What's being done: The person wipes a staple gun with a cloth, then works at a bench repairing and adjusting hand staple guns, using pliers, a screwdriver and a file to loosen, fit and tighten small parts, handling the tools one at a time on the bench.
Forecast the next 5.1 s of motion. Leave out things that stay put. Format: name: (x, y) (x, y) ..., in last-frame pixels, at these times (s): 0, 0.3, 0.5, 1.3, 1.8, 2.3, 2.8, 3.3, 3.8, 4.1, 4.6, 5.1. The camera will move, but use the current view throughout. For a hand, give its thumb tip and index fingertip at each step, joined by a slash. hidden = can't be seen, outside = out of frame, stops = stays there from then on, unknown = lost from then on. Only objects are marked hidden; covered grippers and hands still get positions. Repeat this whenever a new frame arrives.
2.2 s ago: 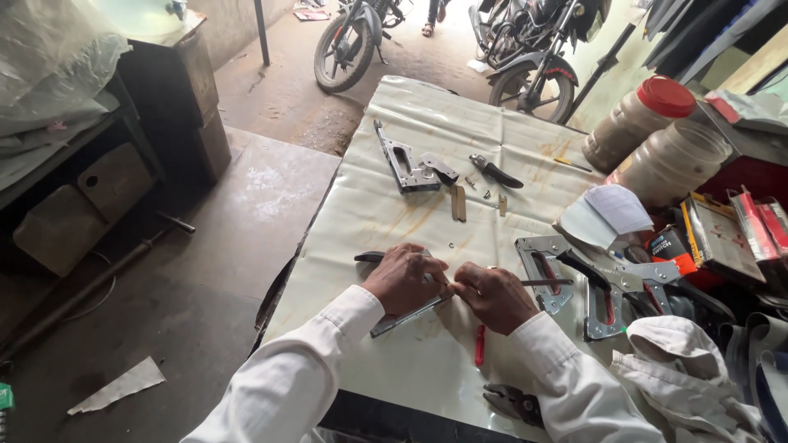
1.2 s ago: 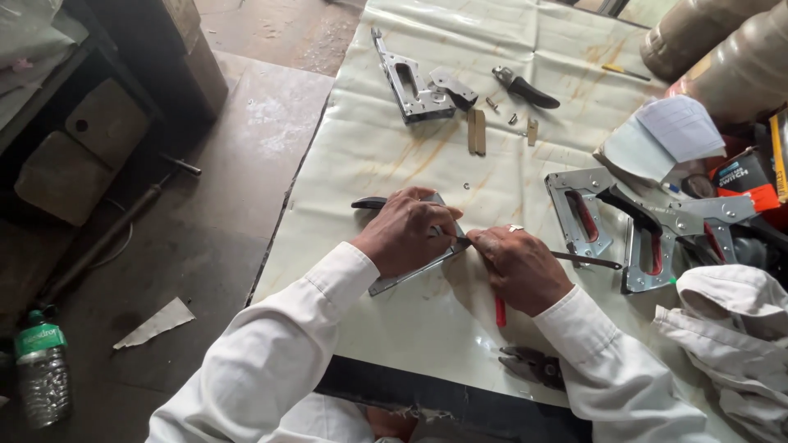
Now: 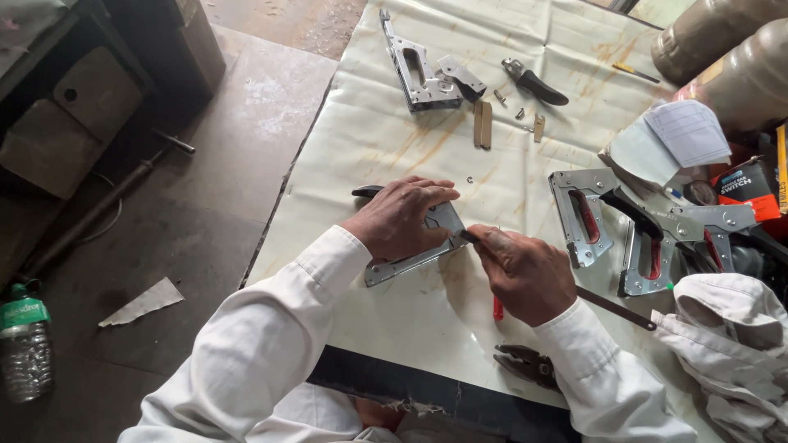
long thin flat metal blade: (560, 283) (552, 279) (553, 279) (560, 280) (556, 280) (553, 278) (540, 273) (528, 278) (525, 297) (534, 284) (536, 287) (539, 288)
left hand: (443, 236)/(453, 194) (456, 238)/(455, 189) (455, 236)/(456, 185) (447, 231)/(456, 182) (436, 235)/(452, 203) (438, 218)/(449, 189) (438, 220)/(441, 194) (435, 222)/(440, 193) (436, 225)/(435, 184) (435, 229)/(432, 189) (439, 232)/(433, 191) (445, 234)/(436, 201)
right hand: (478, 247)/(470, 227) (473, 246)/(461, 226) (474, 243)/(464, 225) (468, 245)/(458, 229) (471, 243)/(462, 227) (475, 251)/(468, 238) (469, 250)/(465, 240) (466, 251)/(462, 238) (463, 254)/(463, 241) (475, 240)/(474, 230) (465, 244)/(464, 230) (464, 242)/(464, 230)

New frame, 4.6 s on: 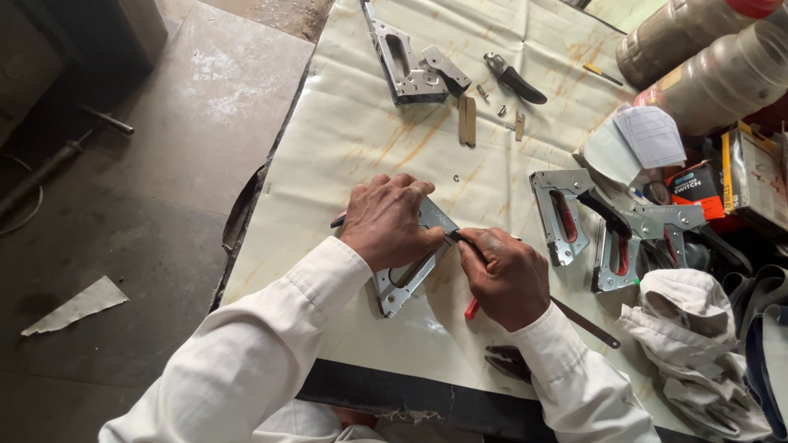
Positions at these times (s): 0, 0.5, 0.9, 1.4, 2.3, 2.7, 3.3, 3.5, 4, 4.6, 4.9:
silver staple gun with black and red handle: (406, 256) (407, 256) (406, 257) (407, 260) (414, 256) (415, 257) (416, 257) (418, 253) (423, 254) (400, 263) (401, 259)
long thin flat metal blade: (536, 290) (536, 289) (544, 295) (547, 283) (543, 289) (537, 286) (540, 287) (544, 283) (548, 263) stops
dark metal pliers: (517, 365) (517, 365) (517, 365) (517, 365) (517, 365) (517, 365) (517, 365) (517, 365) (517, 365) (555, 363) (584, 335)
left hand: (436, 232)/(427, 187) (442, 234)/(429, 198) (444, 238)/(432, 199) (451, 236)/(433, 202) (454, 236)/(438, 201) (455, 239)/(439, 202) (455, 239)/(438, 204) (457, 236)/(439, 203) (457, 231)/(444, 197) (427, 215)/(430, 202) (419, 236)/(428, 200)
right hand: (463, 245)/(462, 230) (463, 243)/(461, 230) (463, 242)/(462, 233) (462, 239)/(470, 242) (481, 245)/(483, 233) (481, 249)/(483, 235) (487, 250)/(487, 239) (491, 245)/(494, 225) (552, 263)/(553, 248) (566, 391)/(580, 365) (582, 367)/(610, 376)

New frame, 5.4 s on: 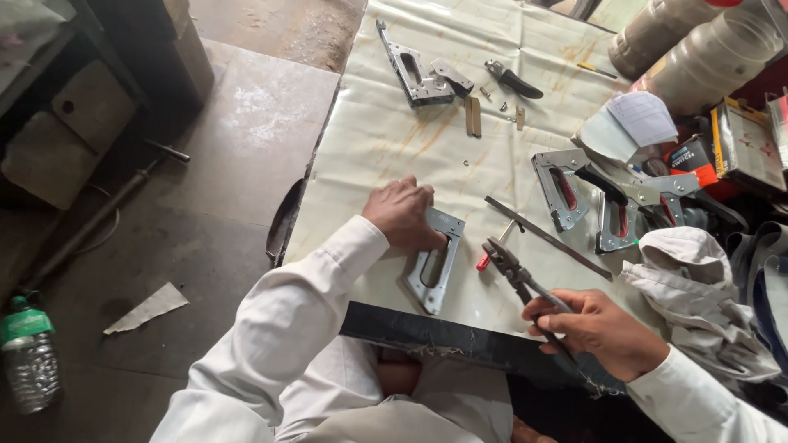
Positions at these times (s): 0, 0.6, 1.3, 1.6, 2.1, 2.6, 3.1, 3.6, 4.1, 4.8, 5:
silver staple gun with black and red handle: (428, 255) (454, 261) (442, 210) (434, 189) (422, 196) stops
dark metal pliers: (532, 293) (536, 294) (550, 298) (521, 255) (494, 237) (496, 234) (498, 236) (491, 236) (500, 233) (480, 233) (482, 234)
left hand: (440, 247)/(426, 205) (461, 248)/(422, 226) (471, 195)/(447, 189) (466, 141)/(442, 164) (457, 143)/(442, 163) (458, 142)/(441, 160) (460, 144)/(441, 165) (456, 143)/(438, 164) (451, 140)/(436, 165) stops
right hand: (545, 323)/(530, 318) (547, 327)/(528, 318) (557, 333)/(533, 313) (524, 292)/(503, 272) (495, 270)/(484, 262) (501, 260)/(493, 261) (495, 253)/(496, 267) (501, 250)/(492, 262) (497, 254)/(491, 258) (492, 253)/(479, 257) (493, 253)/(481, 258)

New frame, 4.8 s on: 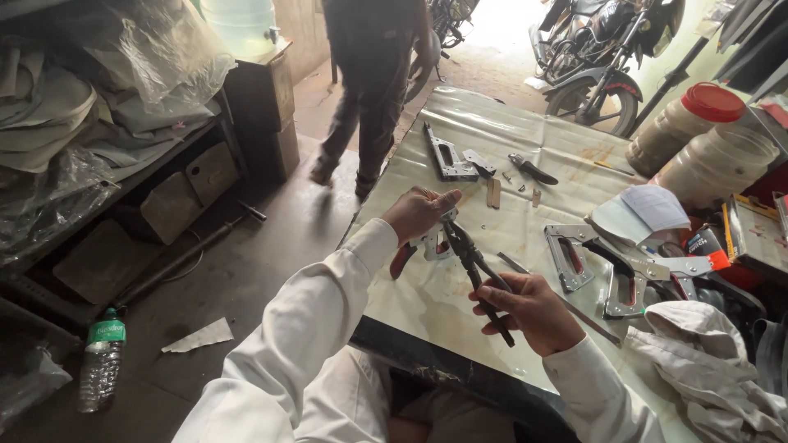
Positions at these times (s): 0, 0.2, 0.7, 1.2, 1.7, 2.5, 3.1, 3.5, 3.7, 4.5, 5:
dark metal pliers: (475, 268) (476, 268) (477, 269) (474, 270) (467, 271) (469, 268) (468, 269) (470, 271) (470, 273) (465, 271) (458, 270)
left hand: (459, 193)/(448, 221) (459, 193)/(449, 219) (458, 195)/(448, 220) (456, 196)/(447, 216) (450, 189)/(444, 214) (452, 195)/(446, 219) (453, 196)/(447, 220) (453, 198)/(448, 221) (454, 198)/(448, 221) (448, 197)/(446, 216) (439, 196)/(443, 213)

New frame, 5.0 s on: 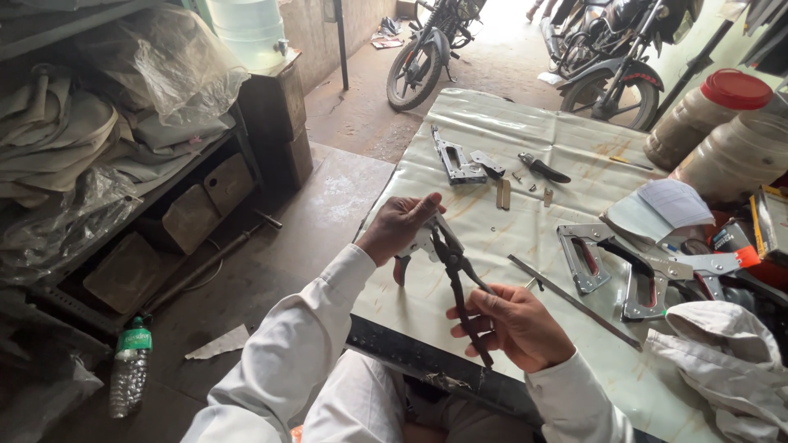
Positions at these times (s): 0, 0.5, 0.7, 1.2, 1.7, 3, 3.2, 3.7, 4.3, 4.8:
silver staple gun with black and red handle: (428, 240) (436, 262) (450, 275) (456, 278) (454, 273) (450, 271) (450, 270) (447, 273) (447, 273) (443, 280)
long thin flat metal blade: (574, 302) (574, 302) (565, 294) (556, 277) (534, 268) (519, 265) (519, 264) (519, 257) (514, 267) (509, 264)
dark metal pliers: (459, 276) (499, 330) stops
left hand: (436, 200)/(442, 217) (435, 214)/(437, 233) (437, 235)/(443, 246) (436, 248)/(440, 241) (443, 253)/(444, 244) (438, 253)/(449, 248) (439, 253)/(449, 248) (443, 254)/(447, 248) (439, 254)/(445, 237) (445, 253)/(450, 246)
right hand: (482, 293)/(471, 307) (512, 355)/(528, 349) (544, 302)/(554, 303) (525, 255)/(528, 247) (468, 250)/(472, 255) (463, 250)/(468, 254) (463, 250)/(468, 254) (455, 246)/(463, 253) (458, 253)/(462, 256) (460, 256)/(462, 254)

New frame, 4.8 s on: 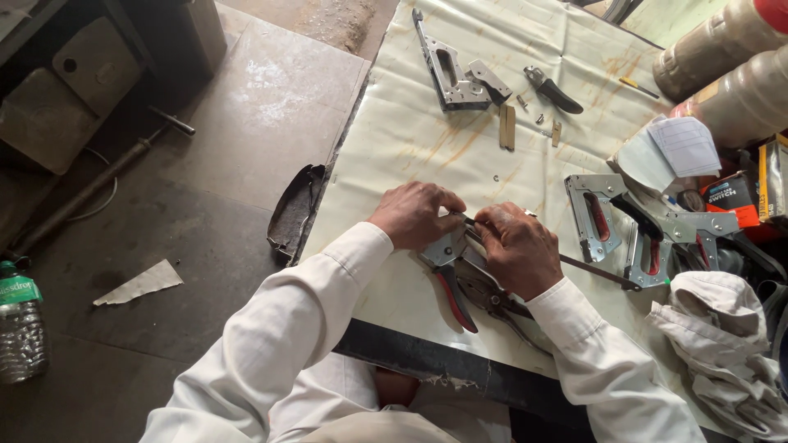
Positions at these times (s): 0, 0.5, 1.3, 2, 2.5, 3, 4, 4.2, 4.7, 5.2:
silver staple gun with black and red handle: (453, 253) (464, 254) (458, 252) (440, 249) (439, 250) (439, 250) (433, 253) stops
long thin flat metal blade: (554, 255) (572, 325) (550, 273) (528, 233) (534, 236) (535, 234) (533, 242) (515, 232) (539, 253) (531, 261)
dark metal pliers: (507, 308) (503, 301) (554, 302) hidden hidden hidden (589, 307) stops
left hand: (459, 221)/(460, 209) (455, 221)/(454, 208) (436, 222)/(443, 202) (442, 220)/(442, 204) stops
right hand: (479, 228)/(478, 222) (510, 309)/(523, 290) (506, 229)/(504, 230) (461, 227)/(459, 215) (457, 226)/(458, 215) (461, 224)/(459, 213) (462, 238)/(461, 221) (463, 236)/(460, 219) (459, 242)/(454, 213) (456, 237)/(453, 223)

